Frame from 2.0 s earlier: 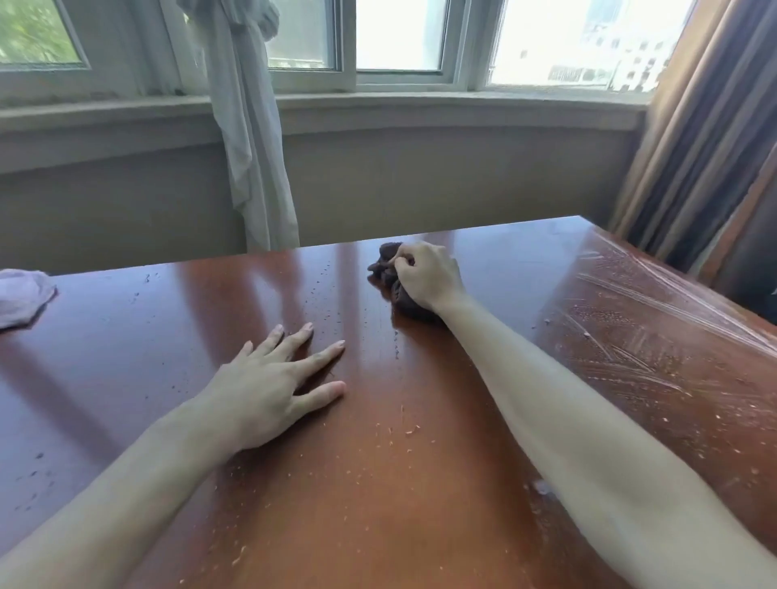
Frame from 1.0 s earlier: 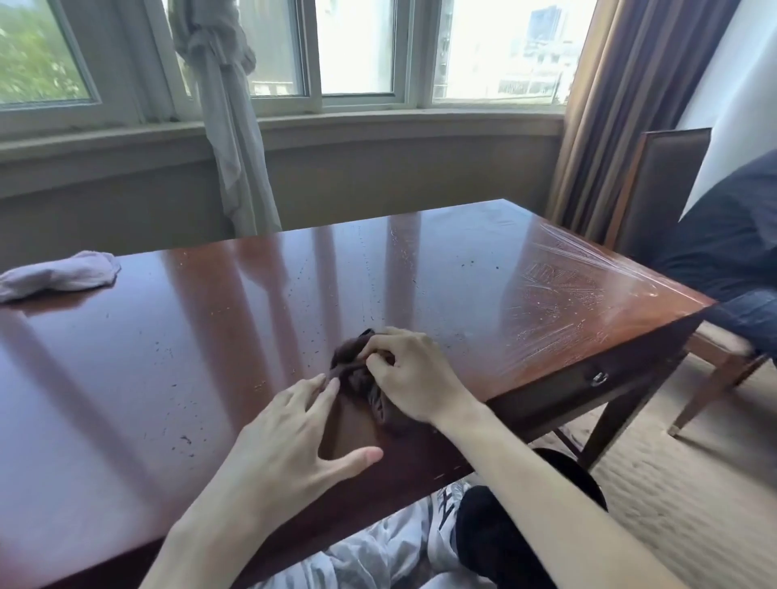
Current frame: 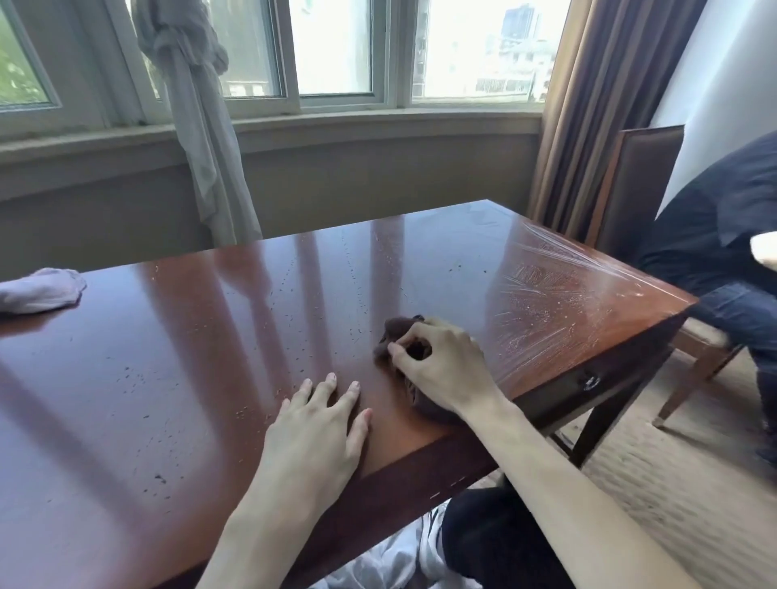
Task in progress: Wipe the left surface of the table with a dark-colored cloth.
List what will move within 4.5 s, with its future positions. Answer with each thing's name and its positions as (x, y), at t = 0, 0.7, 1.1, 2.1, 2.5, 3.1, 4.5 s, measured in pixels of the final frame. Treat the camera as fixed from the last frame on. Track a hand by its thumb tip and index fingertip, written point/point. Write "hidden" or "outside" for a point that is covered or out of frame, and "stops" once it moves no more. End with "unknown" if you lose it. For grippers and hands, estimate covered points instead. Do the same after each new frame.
dark brown cloth: (414, 369) (425, 320) (424, 326) (425, 371) (426, 359) (416, 356) (428, 368)
left hand: (367, 403)/(358, 369) (367, 392)/(359, 369) (375, 364)/(366, 333) (372, 378)/(361, 342) (371, 380)/(360, 343) (359, 327)/(347, 309) (357, 333)/(337, 305)
right hand: (389, 349)/(400, 352) (410, 296)/(414, 282) (410, 300)/(410, 290) (407, 347)/(412, 342) (413, 340)/(414, 332) (394, 331)/(399, 318) (413, 336)/(421, 335)

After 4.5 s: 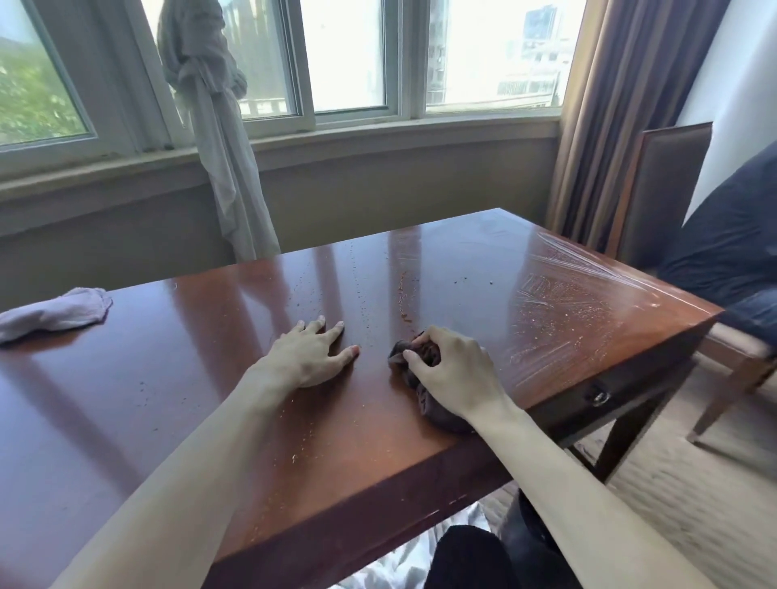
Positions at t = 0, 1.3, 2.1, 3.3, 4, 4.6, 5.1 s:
dark brown cloth: (425, 384) (401, 321) (391, 267) (403, 320) (373, 237) (405, 333) (386, 255)
left hand: (357, 347)/(340, 320) (359, 337)/(344, 324) (355, 296)/(344, 278) stops
right hand: (410, 351)/(419, 350) (396, 297)/(397, 300) (389, 246)/(392, 250) (398, 292)/(400, 293) (374, 222)/(374, 226) (399, 309)/(397, 308) (388, 235)/(383, 237)

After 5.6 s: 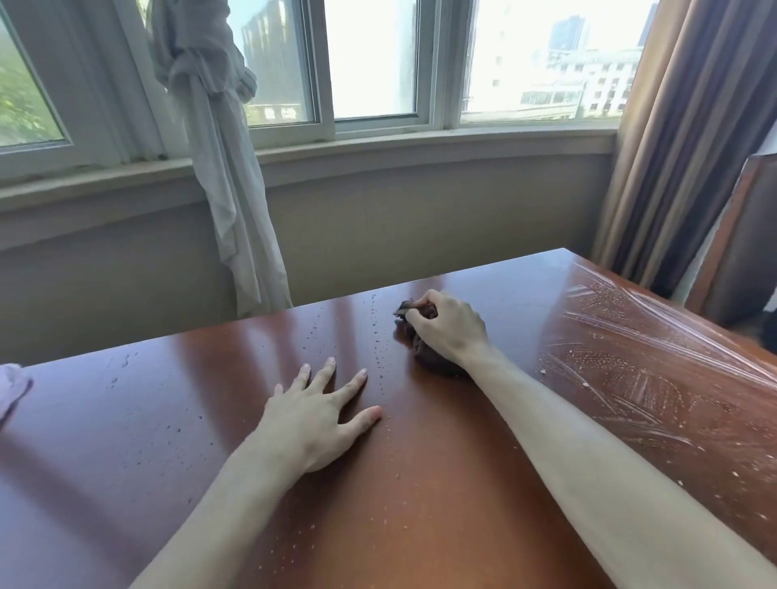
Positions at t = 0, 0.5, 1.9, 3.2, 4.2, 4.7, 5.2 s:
dark brown cloth: (424, 338) (453, 487) (483, 544) (494, 505) (446, 293) (509, 534) (452, 332)
right hand: (413, 313)/(418, 316) (423, 435)/(448, 438) (449, 502)/(478, 503) (469, 470)/(496, 474) (438, 274)/(450, 278) (477, 497)/(505, 493) (441, 308)/(454, 313)

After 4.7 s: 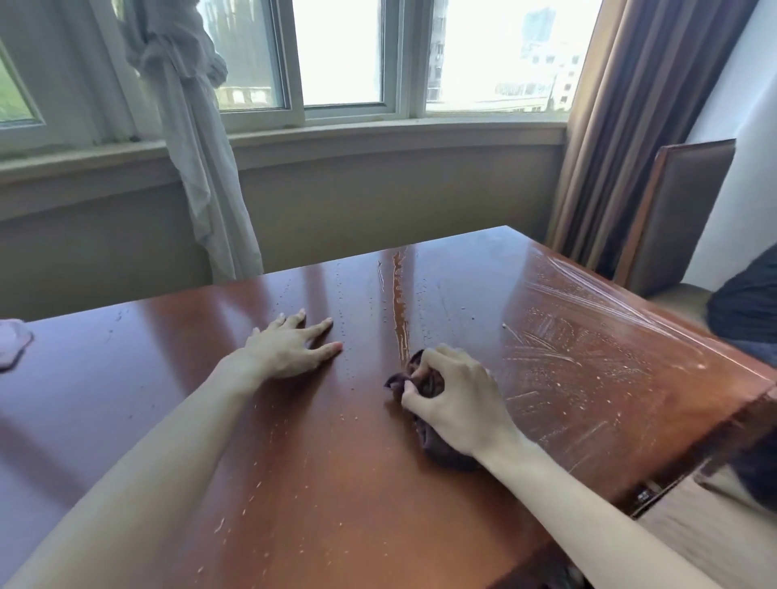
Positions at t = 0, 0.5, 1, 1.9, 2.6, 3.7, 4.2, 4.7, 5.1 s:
dark brown cloth: (427, 412) (403, 290) (404, 286) (423, 309) (425, 350) (500, 387) (514, 407) (547, 439) (579, 416)
left hand: (341, 344)/(330, 319) (338, 345)/(335, 318) (341, 340)/(336, 313) (386, 388)/(374, 341) (387, 385)/(373, 339) (390, 388)/(372, 342) (393, 376)/(378, 332) (392, 376)/(377, 332) (415, 378)/(403, 344)
right hand: (406, 389)/(427, 387) (393, 270)/(405, 274) (395, 268)/(405, 269) (412, 288)/(425, 291) (408, 328)/(425, 329) (490, 353)/(503, 360) (500, 380)/(513, 381) (530, 404)/(544, 407) (577, 375)/(588, 382)

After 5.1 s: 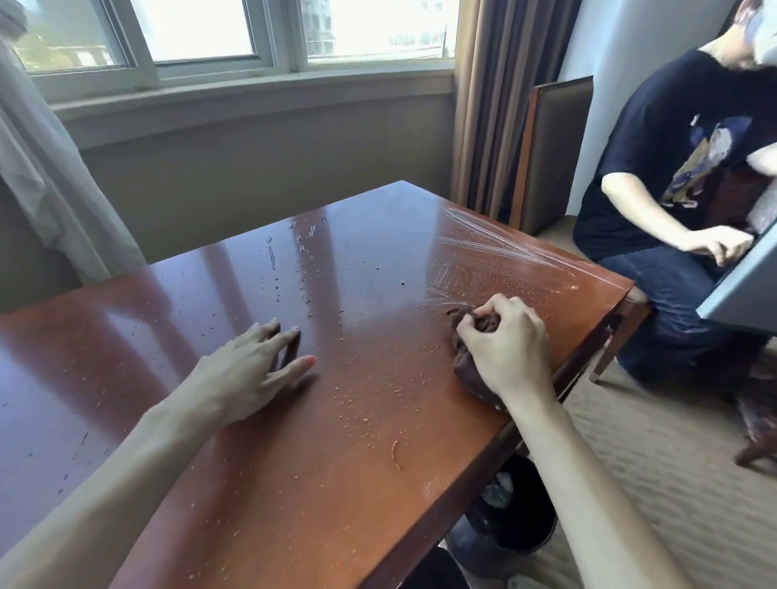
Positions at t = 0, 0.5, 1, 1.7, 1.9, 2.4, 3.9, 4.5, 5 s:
dark brown cloth: (474, 357) (395, 286) (307, 232) (306, 245) (319, 268) (295, 260) (305, 266) (308, 260) (335, 354)
left hand: (311, 357)/(298, 322) (283, 322)/(279, 300) (259, 302)/(254, 273) (257, 304)/(249, 278) stops
right hand: (467, 319)/(477, 324) (396, 254)/(405, 257) (310, 204)/(317, 205) (301, 225)/(309, 227) (316, 244)/(325, 247) (274, 241)/(282, 244) (295, 251)/(276, 246) (290, 241)/(286, 236) (319, 345)/(301, 319)

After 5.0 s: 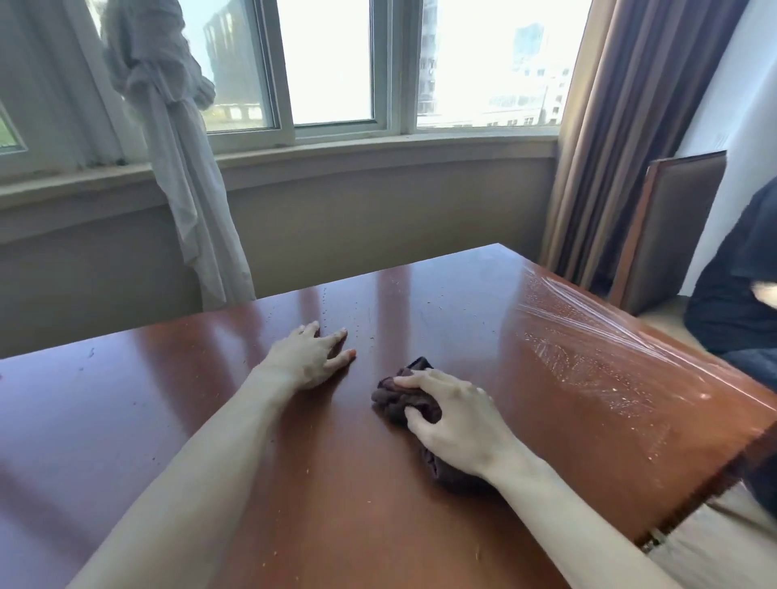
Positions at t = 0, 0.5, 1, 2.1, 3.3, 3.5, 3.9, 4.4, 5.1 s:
dark brown cloth: (424, 423) (407, 305) (408, 316) (408, 278) (419, 279) (420, 285) (440, 367) (428, 291) (448, 358)
left hand: (354, 350)/(344, 328) (352, 356)/(349, 325) (352, 351)/(347, 325) (382, 339)/(375, 315) (385, 336)/(377, 313) (383, 340)/(376, 317) stops
right hand: (410, 410)/(395, 379) (405, 287)/(395, 278) (404, 304)/(391, 287) (396, 260)/(408, 264) (408, 257)/(413, 259) (415, 267)/(416, 268) (430, 346)/(434, 345) (423, 273)/(429, 276) (434, 339)/(439, 336)

